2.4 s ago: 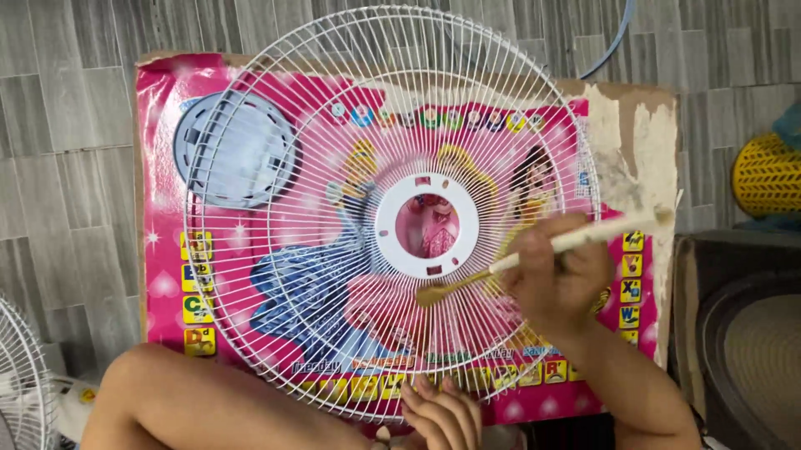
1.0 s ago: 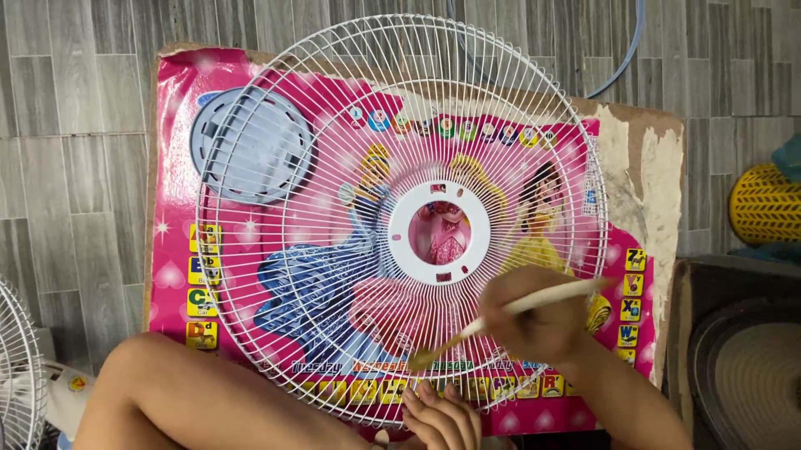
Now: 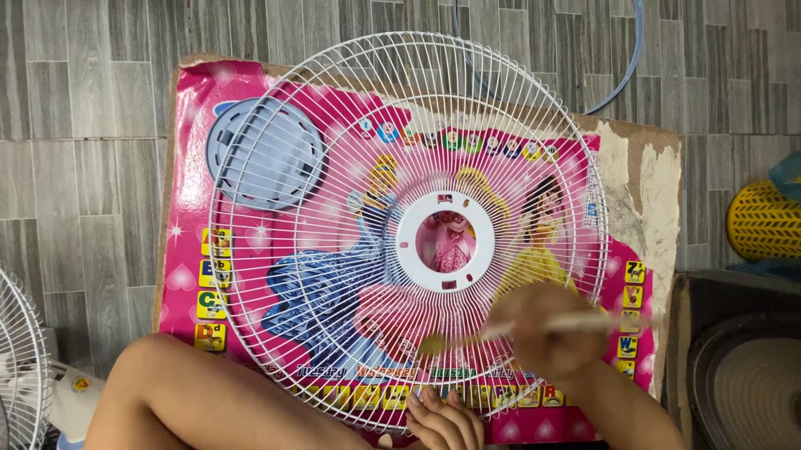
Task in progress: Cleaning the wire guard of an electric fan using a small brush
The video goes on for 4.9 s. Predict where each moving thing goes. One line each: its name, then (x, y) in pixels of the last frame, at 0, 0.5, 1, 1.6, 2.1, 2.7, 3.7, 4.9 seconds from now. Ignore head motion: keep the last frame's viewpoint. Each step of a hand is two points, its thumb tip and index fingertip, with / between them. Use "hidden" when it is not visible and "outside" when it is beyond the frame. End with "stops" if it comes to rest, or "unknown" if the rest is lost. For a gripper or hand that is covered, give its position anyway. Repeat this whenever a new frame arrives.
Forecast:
small brush with white handle and gold head: (532, 328) (528, 299) (585, 347) (525, 287) (502, 312) (541, 285) (503, 323) (541, 258)
right hand: (510, 317)/(518, 316) (517, 291)/(517, 293) (569, 345)/(554, 354) (484, 301)/(483, 299) (477, 318)/(480, 312) (495, 297)/(496, 296) (482, 306)/(482, 309) (506, 270)/(512, 263)

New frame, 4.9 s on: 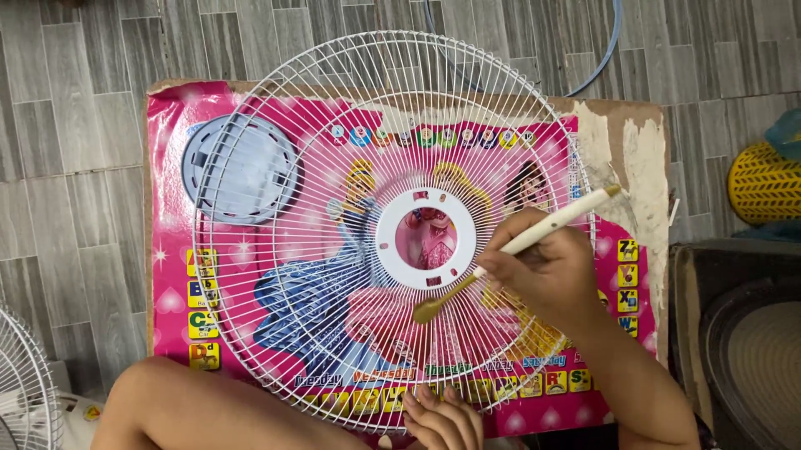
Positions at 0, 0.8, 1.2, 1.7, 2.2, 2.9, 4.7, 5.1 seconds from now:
small brush with white handle and gold head: (516, 246) (513, 261) (472, 313) (467, 326) (469, 326) (505, 257) (536, 268) (502, 259)
left hand: (426, 381)/(439, 391) (421, 383)/(440, 389) (423, 382)/(439, 388) (421, 380)/(436, 388) (417, 382)/(435, 390) (426, 382)/(436, 391) (412, 422)/(423, 421) (398, 314)/(444, 236)
right hand: (482, 261)/(489, 253) (473, 295)/(471, 286) (455, 318)/(456, 311) (457, 329)/(456, 320) (462, 318)/(463, 317) (470, 282)/(466, 282) (497, 262)/(496, 270) (466, 288)/(473, 261)

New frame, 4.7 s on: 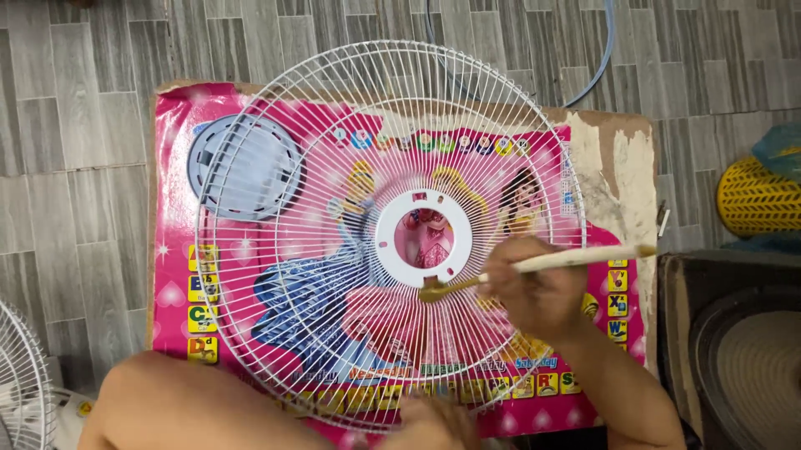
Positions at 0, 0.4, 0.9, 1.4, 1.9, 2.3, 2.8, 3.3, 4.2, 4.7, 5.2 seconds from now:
small brush with white handle and gold head: (532, 265) (498, 257) (527, 291) (489, 248) (522, 270) (488, 295) (524, 287) (484, 283) (482, 329) (576, 303) (516, 357)
left hand: (408, 421)/(420, 421) (396, 312)/(442, 234) (398, 302)/(463, 196) (389, 298)/(457, 199) (432, 252)/(446, 188) (428, 222)/(442, 188) (423, 212)/(442, 192) (424, 212)/(442, 192) (425, 213)/(447, 188) (431, 214)/(459, 188) (430, 210)/(460, 180)
right hand: (494, 260)/(493, 267) (463, 285)/(471, 259) (478, 281)/(502, 273) (471, 256)/(486, 214) (492, 262)/(529, 253) (478, 279)/(504, 268) (506, 260)/(538, 267) (477, 264)/(516, 250) (476, 309)/(517, 304) (556, 299)/(603, 287) (520, 343)/(560, 331)

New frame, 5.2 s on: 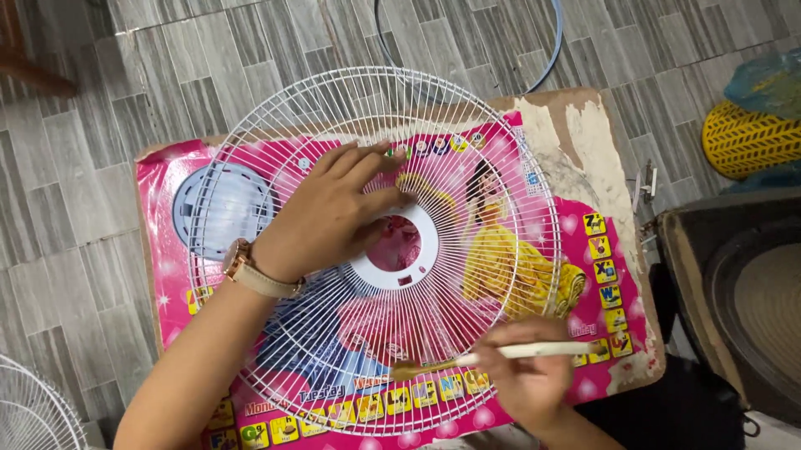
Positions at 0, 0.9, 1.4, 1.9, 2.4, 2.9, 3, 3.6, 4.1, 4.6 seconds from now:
small brush with white handle and gold head: (494, 355) (462, 228) (401, 280) (422, 256) (433, 220) (435, 227) (441, 229) (434, 234) (412, 279) (414, 270)
left hand: (389, 228)/(409, 196) (383, 230)/(404, 196) (384, 231)/(397, 205) stops
right hand: (497, 341)/(530, 322) (481, 194)/(462, 203) (390, 275)/(394, 266) (409, 243)/(424, 220) (436, 190)/(434, 182) (435, 198)/(439, 192) (445, 196)/(448, 190) (417, 217)/(427, 207) (398, 254)/(404, 247) (402, 240)/(407, 235)

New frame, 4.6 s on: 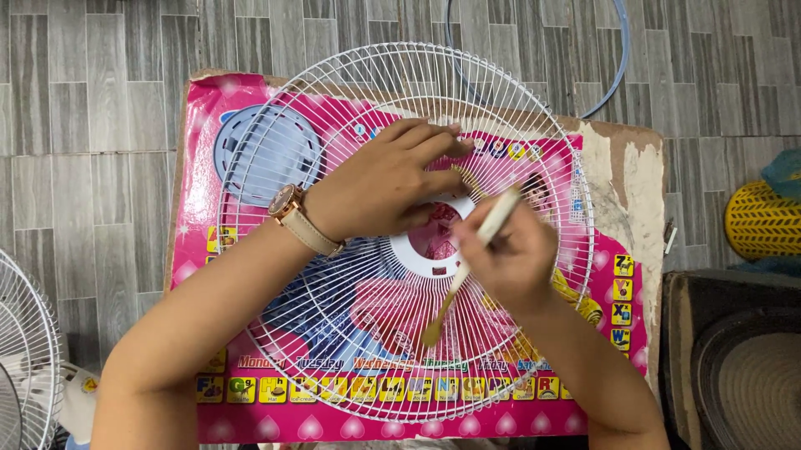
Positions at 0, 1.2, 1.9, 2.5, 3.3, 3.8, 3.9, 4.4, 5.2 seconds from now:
small brush with white handle and gold head: (471, 260) (514, 225) (479, 257) (515, 263) (454, 275) (485, 235) (440, 283) (499, 227) (488, 227)
left hand: (434, 214)/(461, 188) (434, 210)/(461, 187) (431, 211)/(459, 189) (430, 207)/(454, 187) (432, 209)/(455, 186) (433, 208)/(458, 184) (431, 207)/(457, 182) (432, 212)/(455, 185) (360, 289)/(464, 197)
right hand: (463, 227)/(473, 223) (509, 185)/(517, 193) (464, 228)/(478, 230) (498, 222)/(527, 224) (436, 251)/(460, 248) (455, 219)/(479, 220) (433, 262)/(452, 255) (489, 210)/(541, 165) (475, 208)/(506, 194)

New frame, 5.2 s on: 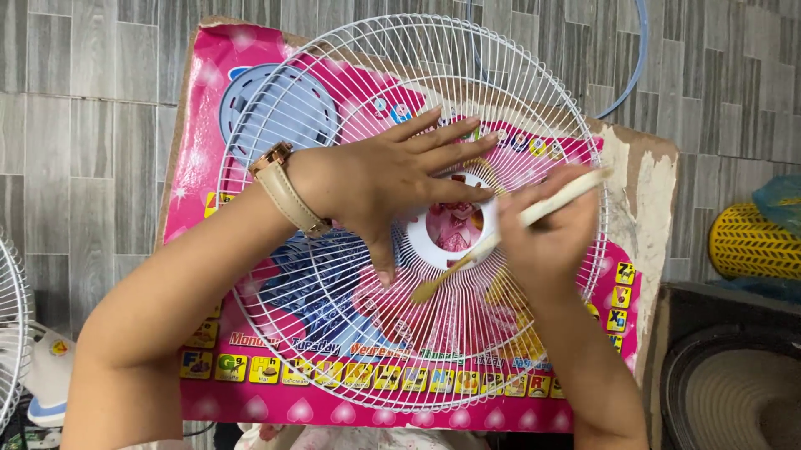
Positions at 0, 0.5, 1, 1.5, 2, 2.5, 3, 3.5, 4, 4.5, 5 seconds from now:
small brush with white handle and gold head: (511, 228) (478, 265) (528, 223) (475, 288) (528, 230) (463, 287) (543, 217) (526, 233) (460, 274) (526, 224) (508, 237)
left hand: (363, 276)/(486, 192) (371, 289)/(494, 204) (395, 313)/(496, 198) (395, 313)/(410, 269) (401, 306)/(405, 267) (402, 306)/(404, 266) (404, 307)/(406, 268) (405, 308)/(405, 269) (409, 311)/(399, 263) (423, 314)/(409, 268) (422, 314)/(404, 266)
right hand: (498, 206)/(536, 196) (474, 238)/(514, 223) (514, 206)/(559, 186) (460, 272)/(495, 257) (514, 197)/(546, 198) (455, 250)/(486, 254) (525, 193)/(560, 175) (499, 219)/(530, 210) (439, 255)/(469, 227) (504, 215)/(526, 156) (480, 227)/(502, 221)

